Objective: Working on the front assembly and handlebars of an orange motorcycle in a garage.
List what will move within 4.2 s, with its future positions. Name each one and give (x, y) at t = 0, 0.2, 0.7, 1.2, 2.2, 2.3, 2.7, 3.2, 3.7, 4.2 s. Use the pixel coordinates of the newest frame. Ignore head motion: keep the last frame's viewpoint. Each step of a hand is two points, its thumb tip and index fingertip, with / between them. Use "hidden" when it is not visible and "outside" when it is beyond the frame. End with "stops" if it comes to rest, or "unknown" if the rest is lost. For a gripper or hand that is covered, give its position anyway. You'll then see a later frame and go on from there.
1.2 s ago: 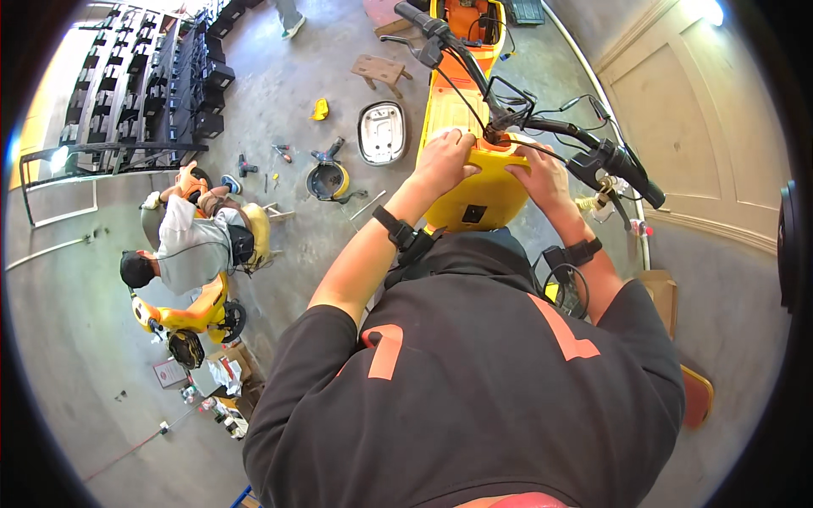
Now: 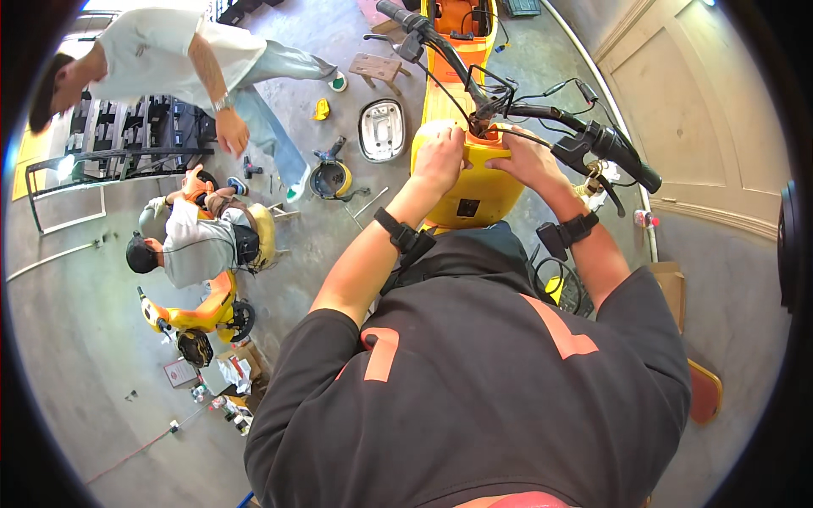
yellow front fairing panel: (473, 183) (473, 187) (466, 199) (458, 205) (414, 264) (415, 267) (431, 273) (428, 267) (415, 266) (398, 298)
left hand: (469, 163)/(458, 139) (465, 170)/(454, 146) (464, 183)/(452, 168) (464, 197)/(454, 189) (359, 302)/(361, 297) (357, 285)/(360, 281) (333, 234)/(336, 231) (304, 203)/(316, 198) (388, 280)/(396, 281) (371, 280)/(395, 271)
right hand: (490, 164)/(504, 142) (488, 175)/(507, 156) (490, 193)/(509, 176) (484, 204)/(496, 175) (454, 274)/(459, 257) (461, 284)/(466, 270) (476, 306)/(482, 293) (464, 301)/(468, 290) (457, 295)/(466, 284) (428, 320)/(452, 296)

